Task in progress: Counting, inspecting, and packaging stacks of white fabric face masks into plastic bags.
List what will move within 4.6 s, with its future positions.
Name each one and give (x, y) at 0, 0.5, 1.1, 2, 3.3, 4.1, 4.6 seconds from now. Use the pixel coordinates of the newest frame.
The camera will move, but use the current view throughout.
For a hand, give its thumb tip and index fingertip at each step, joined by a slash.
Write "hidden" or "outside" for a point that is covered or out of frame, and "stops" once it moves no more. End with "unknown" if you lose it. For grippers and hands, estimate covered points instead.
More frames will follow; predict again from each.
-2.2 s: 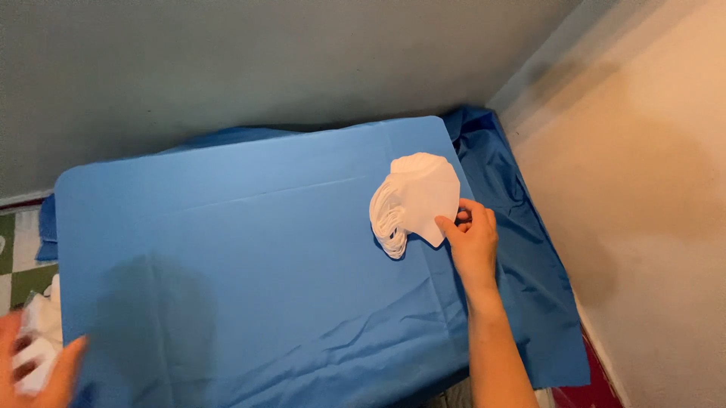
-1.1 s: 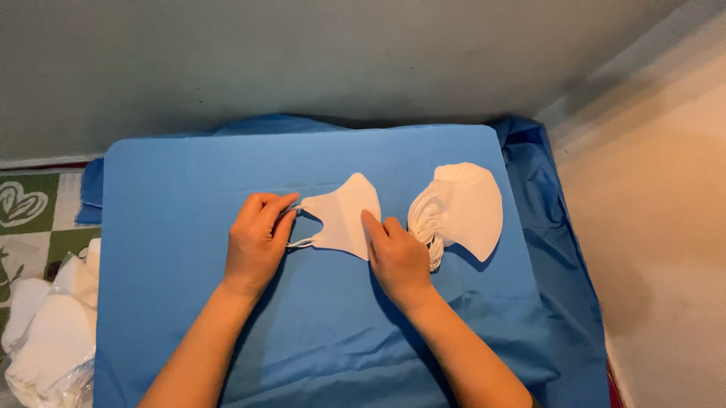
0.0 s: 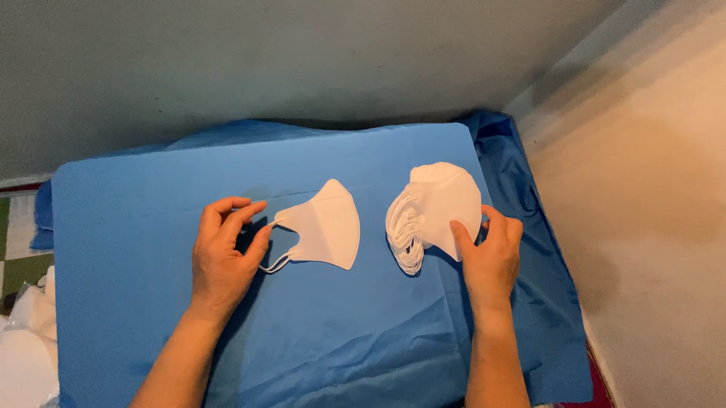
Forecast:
white fabric face mask: (449, 211) (402, 244) (321, 227) (327, 227) (327, 227) hidden hidden
white fabric face mask: hidden (447, 208) (447, 208) (447, 208) (443, 210) (324, 227) (321, 227)
left hand: (268, 227)/(262, 207) (281, 252)/(256, 193) (267, 234)/(269, 213) (269, 235)/(268, 217) (271, 231)/(258, 203) (274, 232)/(268, 216) (277, 237)/(269, 217)
right hand: (456, 224)/(485, 212) (439, 256)/(428, 247) (355, 231)/(351, 202) (386, 222)/(383, 205) (465, 218)/(469, 216) (359, 231)/(363, 199) (352, 232)/(349, 212)

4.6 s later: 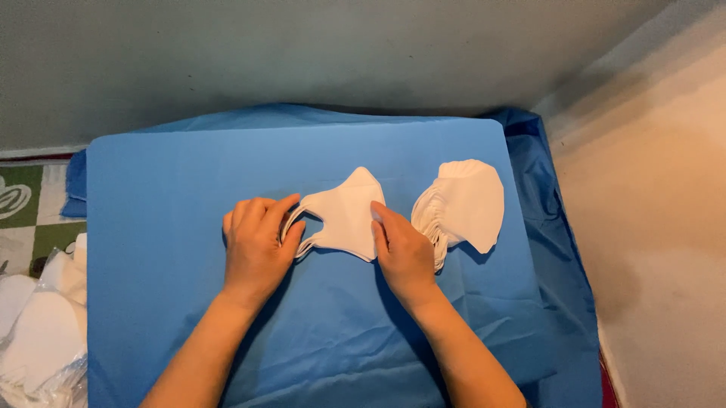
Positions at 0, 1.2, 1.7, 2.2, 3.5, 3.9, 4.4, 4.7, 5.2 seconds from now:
white fabric face mask: (473, 207) (476, 206) (467, 210) (350, 214) (369, 207) (369, 207) (369, 207) (369, 207) hidden
white fabric face mask: hidden hidden (482, 200) (482, 200) (482, 200) (481, 204) (468, 207) (376, 223) (351, 216)
left hand: (302, 221)/(296, 201) (297, 212)/(291, 200) (318, 233)/(298, 187) (298, 221)/(298, 192) (286, 206)/(284, 183) (267, 203)/(283, 185) (293, 226)/(269, 176) (329, 253)/(305, 189) (296, 217)/(296, 194)
right hand: (376, 223)/(374, 202) (487, 218)/(508, 211) (488, 231)/(489, 228) (387, 225)/(395, 191) (490, 217)/(514, 200) (486, 216)/(506, 207) (490, 218)/(489, 215) (412, 236)/(406, 225) (383, 224)/(384, 197)

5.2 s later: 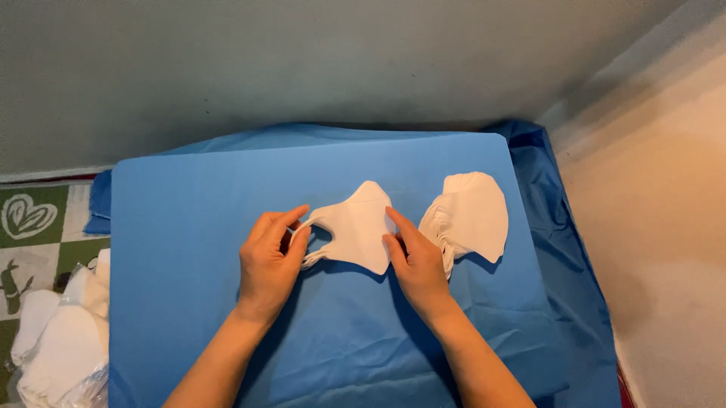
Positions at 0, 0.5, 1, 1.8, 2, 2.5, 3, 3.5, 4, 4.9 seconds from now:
white fabric face mask: (478, 218) (478, 218) (478, 218) (490, 215) (483, 218) (367, 235) (361, 226) (360, 228) (345, 231) (345, 231)
left hand: (305, 229)/(305, 208) (303, 234)/(304, 216) (306, 225)/(298, 206) (303, 224)/(291, 199) (318, 241)/(295, 195) (306, 232)/(306, 207) (303, 231)/(303, 214) (305, 231)/(305, 213) (296, 220)/(281, 196) (298, 223)/(282, 196)
right hand: (389, 235)/(390, 209) (382, 236)/(377, 219) (464, 224)/(474, 204) (498, 224)/(507, 221) (498, 235)/(497, 236) (402, 237)/(410, 206) (389, 233)/(381, 213) (390, 238)/(379, 219) (484, 227)/(515, 215) (495, 225)/(504, 222)

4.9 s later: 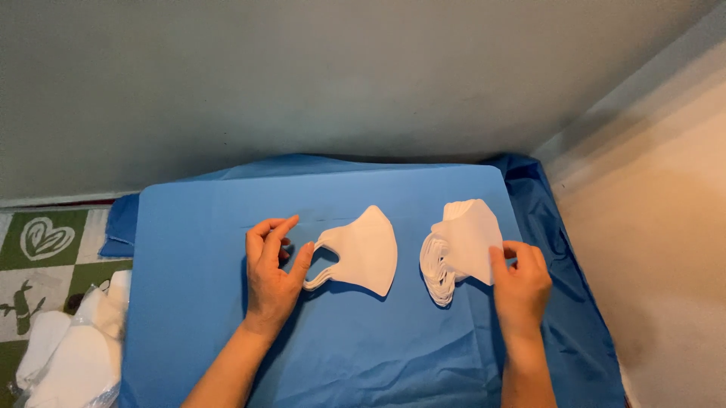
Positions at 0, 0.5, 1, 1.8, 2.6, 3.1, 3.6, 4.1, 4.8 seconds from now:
white fabric face mask: (472, 241) (392, 273) (364, 252) (363, 251) (365, 251) (365, 251) (365, 251) (365, 251) hidden
white fabric face mask: hidden (475, 241) (475, 241) (475, 241) (475, 241) (476, 240) (473, 247) (399, 255) (366, 247)
left hand: (310, 245)/(296, 220) (351, 286)/(353, 253) (311, 252)/(314, 235) (311, 256)/(315, 242) (315, 249)/(308, 231) (315, 248)/(308, 230) (317, 249)/(308, 227) (352, 291)/(351, 246) (310, 256)/(310, 238)
right hand: (496, 250)/(504, 248) (431, 278)/(426, 272) (395, 259)/(393, 238) (391, 259)/(388, 243) (472, 250)/(505, 237) (494, 244)/(503, 234) (507, 249)/(499, 242) (435, 265)/(436, 240) (388, 253)/(385, 238)

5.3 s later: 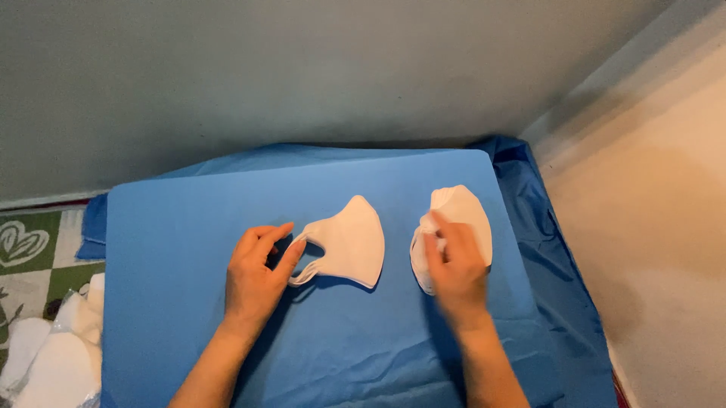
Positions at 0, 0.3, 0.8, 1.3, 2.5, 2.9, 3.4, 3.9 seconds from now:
white fabric face mask: (467, 219) (467, 219) (467, 219) (457, 233) (465, 229) (379, 271) (353, 241) (349, 240)
left hand: (302, 243)/(289, 228) (294, 239)/(287, 225) (294, 240)/(286, 226) (295, 240)/(286, 226) (294, 240)/(287, 225) (342, 290)/(334, 240) (304, 257)/(309, 238) (297, 249)/(296, 232)
right hand: (427, 235)/(430, 215) (467, 240)/(497, 226) (464, 240)/(488, 229) (463, 242)/(484, 228) (494, 231)/(492, 223) (429, 265)/(411, 266) (394, 252)/(394, 225) (385, 252)/(377, 232)

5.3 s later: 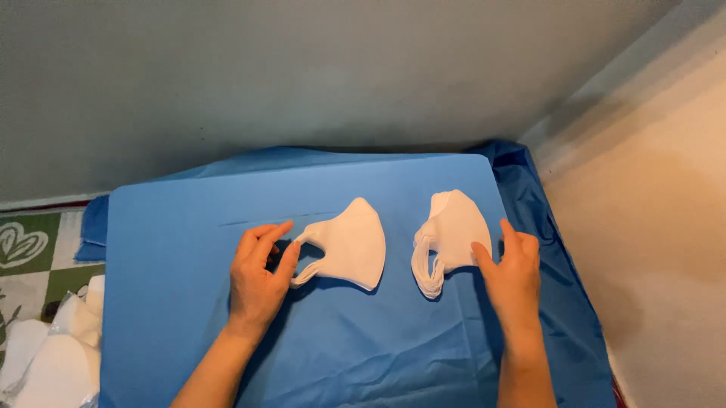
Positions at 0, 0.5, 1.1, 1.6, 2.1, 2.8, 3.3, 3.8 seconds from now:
white fabric face mask: (461, 230) (461, 230) (456, 232) (460, 232) (471, 225) (353, 237) (353, 243) (356, 243)
right hand: (475, 245)/(502, 225) (469, 248)/(492, 233) (468, 249)/(487, 231) (476, 253)/(499, 223) (488, 245)/(496, 221) (387, 260)/(387, 239) (378, 263)/(375, 240) (439, 243)/(441, 222)

